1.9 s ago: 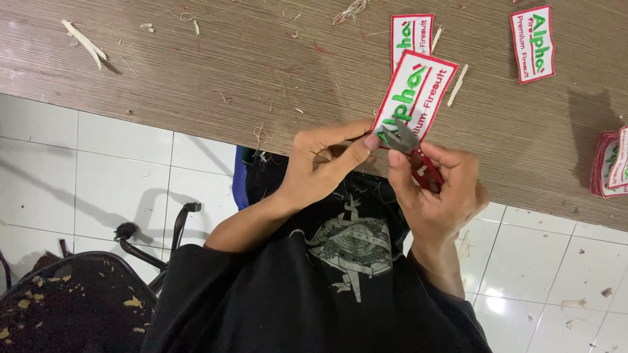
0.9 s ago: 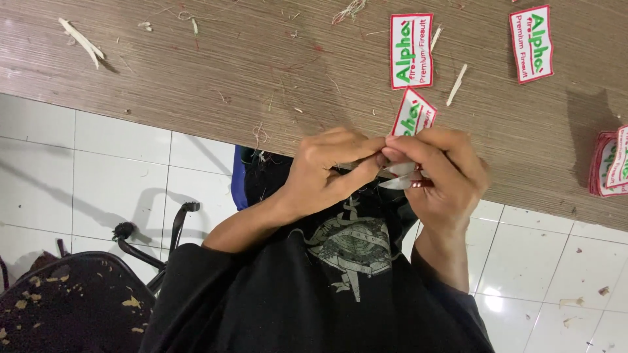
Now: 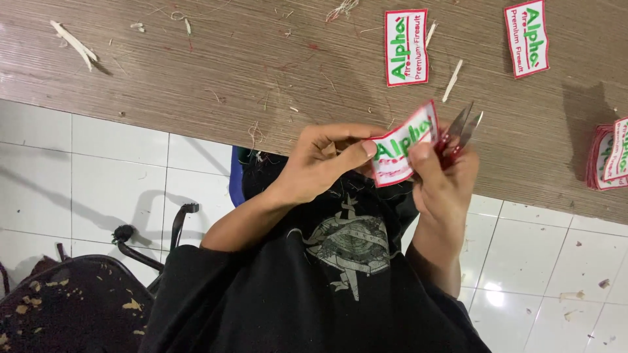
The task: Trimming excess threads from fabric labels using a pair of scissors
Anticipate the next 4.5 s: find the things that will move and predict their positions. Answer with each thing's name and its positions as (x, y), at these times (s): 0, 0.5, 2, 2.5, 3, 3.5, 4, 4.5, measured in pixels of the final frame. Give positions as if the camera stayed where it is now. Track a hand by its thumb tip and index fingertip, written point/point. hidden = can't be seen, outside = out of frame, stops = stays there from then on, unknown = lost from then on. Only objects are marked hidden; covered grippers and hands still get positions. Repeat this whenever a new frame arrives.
white Alpha fabric label with red border: (405, 145) (432, 133) (407, 127) (395, 146) (381, 165) (370, 173) (367, 174) (364, 159)
red-handled thread snips: (454, 140) (497, 141) (408, 154) (433, 154) (409, 148) (408, 158) (406, 168) (430, 152)
left hand: (376, 147)/(387, 132) (351, 157)/(363, 154) (373, 143)/(367, 105) (376, 153)/(379, 136) (374, 161)/(392, 126) (373, 157)/(378, 150) (377, 157)/(382, 153) (361, 139)/(365, 130)
right hand: (413, 139)/(418, 129) (470, 126)/(458, 136) (389, 148)/(416, 143) (408, 143)/(420, 143) (390, 154)/(386, 158) (419, 163)/(407, 179) (410, 160)/(397, 186) (440, 158)/(423, 155)

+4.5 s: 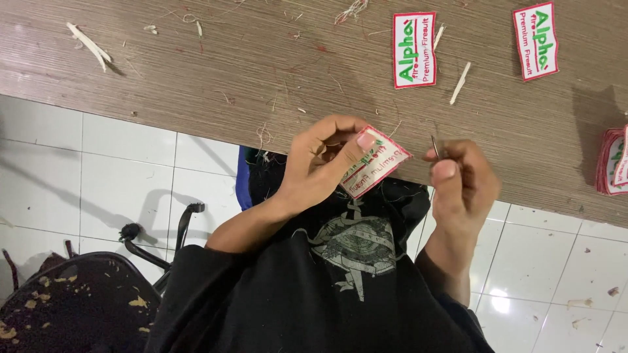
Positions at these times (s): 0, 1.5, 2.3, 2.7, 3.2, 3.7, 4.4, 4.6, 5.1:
white Alpha fabric label with red border: (371, 160) (381, 164) (405, 132) (417, 132) (397, 134) (348, 93) (347, 96) (351, 93) (350, 99)
red-handled thread snips: (437, 154) (438, 157) (457, 150) (466, 162) (447, 146) (411, 156) (426, 150) (409, 162) (402, 159)
left hand: (368, 140)/(372, 131) (379, 149)/(387, 120) (375, 149)/(380, 132) (353, 129)/(366, 122) (379, 162)/(380, 167) (366, 128)/(362, 111) (360, 126)/(358, 111) (347, 121)/(360, 115) (347, 125)/(364, 120)
right hand: (447, 160)/(429, 156) (399, 157)/(418, 146) (432, 133)/(428, 148) (446, 135)/(446, 158) (417, 127)/(419, 143) (394, 150)/(418, 155) (417, 147)/(424, 154) (392, 156)/(412, 158) (388, 154)/(406, 157)

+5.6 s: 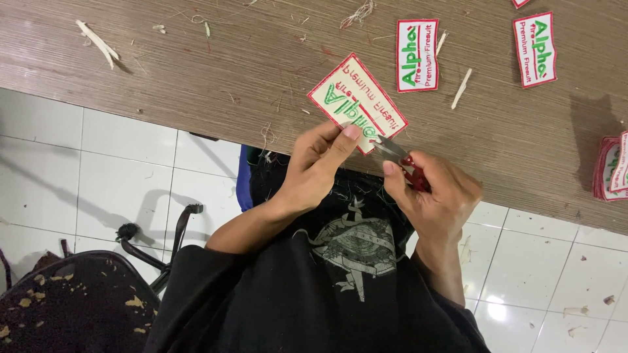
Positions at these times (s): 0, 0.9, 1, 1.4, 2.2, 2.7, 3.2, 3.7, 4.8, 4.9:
white Alpha fabric label with red border: (357, 103) (366, 112) (362, 107) (357, 99) (369, 116) (377, 125) (370, 145) (377, 156) stops
red-handled thread snips: (404, 162) (400, 161) (400, 187) (423, 154) (403, 165) (420, 156) (422, 152) (416, 152) (414, 158) (413, 161)
left hand: (357, 127)/(375, 128) (364, 138)/(378, 150) (358, 134)/(371, 144) (357, 119)/(370, 135) (360, 138)/(373, 148) (365, 138)/(383, 138) (360, 132)/(366, 116) (371, 146)/(380, 133) (371, 150)/(377, 140) (370, 151)/(377, 142)
right hand: (388, 157)/(407, 160) (406, 138)/(396, 141) (376, 168)/(385, 179) (402, 152)/(428, 145) (392, 157)/(406, 161) (391, 149)/(401, 153) (427, 158)/(419, 143) (399, 145)/(423, 140) (394, 154)/(422, 149) (395, 151)/(417, 150)

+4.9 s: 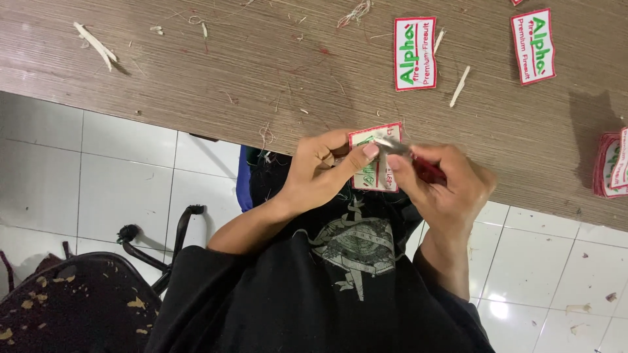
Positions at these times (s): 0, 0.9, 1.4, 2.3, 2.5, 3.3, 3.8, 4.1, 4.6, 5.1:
white Alpha fabric label with red border: (376, 158) (387, 151) (386, 136) (406, 129) (407, 131) (392, 130) (390, 132) (386, 154) stops
red-handled thread snips: (413, 159) (424, 167) (467, 149) (457, 145) (454, 141) (401, 150) (399, 155) (412, 153) (416, 152) (400, 153)
left hand: (370, 149)/(377, 140) (312, 91)/(293, 45) (368, 143)/(374, 136) (329, 107)/(309, 58) (375, 143)/(374, 127) (368, 139)/(370, 126) (368, 140)/(371, 129) (381, 157)/(381, 136) (363, 135)/(359, 109) (369, 136)/(362, 101)
right hand: (395, 149)/(417, 148) (395, 155)/(413, 165) (438, 148)/(452, 118) (424, 136)/(433, 165) (434, 129)/(432, 139) (379, 150)/(408, 142) (384, 149)/(404, 148) (390, 147)/(401, 147) (398, 143)/(409, 147) (386, 148)/(404, 149)

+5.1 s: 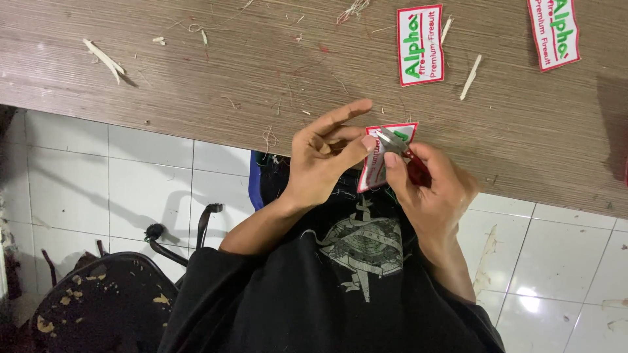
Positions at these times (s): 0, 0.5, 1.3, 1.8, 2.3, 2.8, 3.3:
red-handled thread snips: (406, 154) (408, 157) (405, 156) (405, 157) (402, 161) (405, 163) (437, 155)
left hand: (372, 139)/(364, 103) (370, 141)/(360, 102) (371, 146)/(359, 101) (366, 145)/(353, 98) (365, 149)/(357, 105) (370, 150)/(361, 106) (374, 151)/(369, 112)
right hand: (391, 150)/(411, 149) (390, 154)/(414, 152) (387, 152)/(408, 153) (388, 152)/(409, 155) (388, 154)/(401, 160) (392, 154)/(405, 162) (409, 148)/(428, 144)

